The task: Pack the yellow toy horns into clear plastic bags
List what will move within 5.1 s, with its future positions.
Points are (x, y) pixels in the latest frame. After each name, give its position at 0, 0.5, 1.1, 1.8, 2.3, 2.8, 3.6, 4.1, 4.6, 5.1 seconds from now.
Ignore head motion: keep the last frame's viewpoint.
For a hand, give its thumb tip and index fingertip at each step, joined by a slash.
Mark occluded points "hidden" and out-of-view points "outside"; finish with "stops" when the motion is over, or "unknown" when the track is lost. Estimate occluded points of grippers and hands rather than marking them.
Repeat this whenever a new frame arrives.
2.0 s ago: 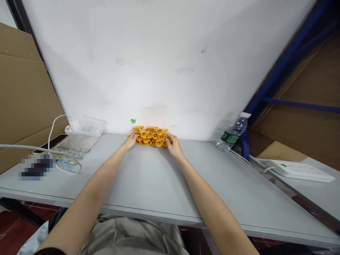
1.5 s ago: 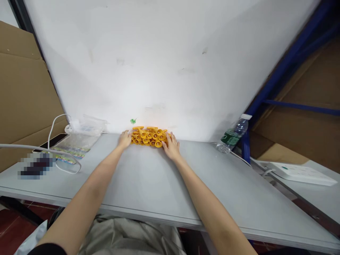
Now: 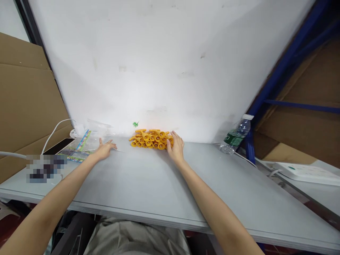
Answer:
clear plastic bag with colorful header: (96, 142) (101, 145) (100, 147) (121, 153) (128, 157) (132, 161) (137, 157) stops
yellow toy horn: hidden (142, 134) (132, 144) (140, 150) (138, 155) (135, 159) (131, 160) (135, 156) (133, 160) (131, 161)
left hand: (107, 152)/(117, 150) (118, 151)/(119, 154) (118, 148)/(118, 148) (134, 149)/(134, 150) (139, 149)/(140, 149) (119, 154)/(118, 150) (123, 151)/(122, 144) (123, 152)/(120, 147) (123, 152)/(122, 147) (121, 151)/(120, 146)
right hand: (169, 141)/(169, 132) (142, 138)/(145, 134) (138, 148)/(137, 140) (141, 155)/(137, 149) unknown

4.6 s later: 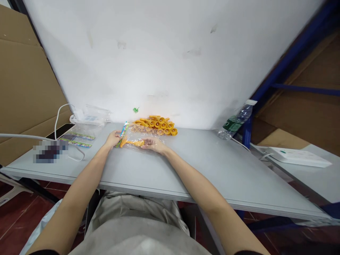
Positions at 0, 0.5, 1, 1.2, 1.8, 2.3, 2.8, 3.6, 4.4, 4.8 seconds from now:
yellow toy horn: hidden hidden hidden hidden (156, 118) (163, 108) (167, 139) (146, 140) (139, 137) (137, 136)
right hand: (141, 147)/(139, 141) (141, 148)/(138, 142) (153, 138)/(151, 137) (158, 113)/(159, 112) (157, 121)/(159, 118) (164, 111)/(166, 108) (174, 140)/(172, 136) (149, 144)/(150, 139) (141, 139)/(141, 136) (139, 138)/(140, 134)

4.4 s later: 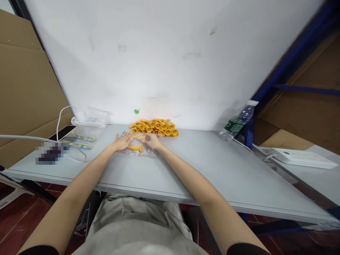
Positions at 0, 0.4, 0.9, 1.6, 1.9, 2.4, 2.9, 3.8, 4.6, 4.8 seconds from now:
yellow toy horn: hidden hidden hidden hidden hidden hidden (149, 124) (152, 114) (167, 132) (164, 142)
right hand: (142, 141)/(142, 137) (140, 140)/(141, 135) (140, 147)/(141, 146) (152, 125)/(150, 126) (159, 115)/(160, 109) (153, 124)/(157, 125) (152, 126)/(150, 124) (154, 116)/(155, 113) (161, 133)/(161, 127) (158, 143)/(154, 135)

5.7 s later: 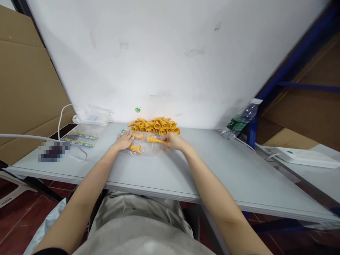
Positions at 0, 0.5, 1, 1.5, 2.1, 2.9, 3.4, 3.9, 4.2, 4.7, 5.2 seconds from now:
yellow toy horn: (158, 141) (154, 137) (153, 138) (146, 138) (140, 133) stops
yellow toy horn: hidden hidden hidden hidden hidden hidden (158, 122) (163, 124) (168, 126) (165, 143) (163, 140)
right hand: (166, 144)/(165, 145) (162, 141)/(160, 140) (160, 141)/(160, 142) (155, 140)/(152, 138) (149, 144)/(143, 139) (157, 127)/(157, 125) (155, 125)/(156, 123) unknown

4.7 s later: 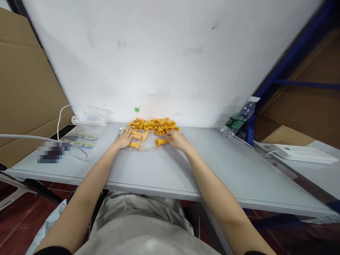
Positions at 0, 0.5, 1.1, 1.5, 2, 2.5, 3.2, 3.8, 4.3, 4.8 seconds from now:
yellow toy horn: (165, 142) (163, 139) (151, 142) (149, 142) (144, 143) (139, 140) stops
yellow toy horn: hidden hidden hidden hidden hidden hidden hidden (162, 123) (159, 120) (174, 107)
right hand: (169, 139)/(165, 137) (167, 141)/(163, 140) (155, 143)/(155, 146) (152, 143)/(153, 145) (152, 143)/(151, 145) (148, 147)/(147, 145) (164, 130)/(161, 129) (160, 126)/(158, 126) (163, 120)/(163, 118) (176, 104)/(180, 98)

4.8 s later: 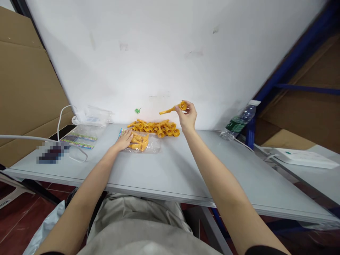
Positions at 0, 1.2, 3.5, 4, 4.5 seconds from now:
yellow toy horn: (174, 108) (166, 146) (143, 151) (141, 150) (140, 150)
right hand: (177, 106)/(180, 100) (170, 149)/(171, 149) (151, 146)/(155, 146) (149, 143)/(153, 144) (154, 135)/(154, 146)

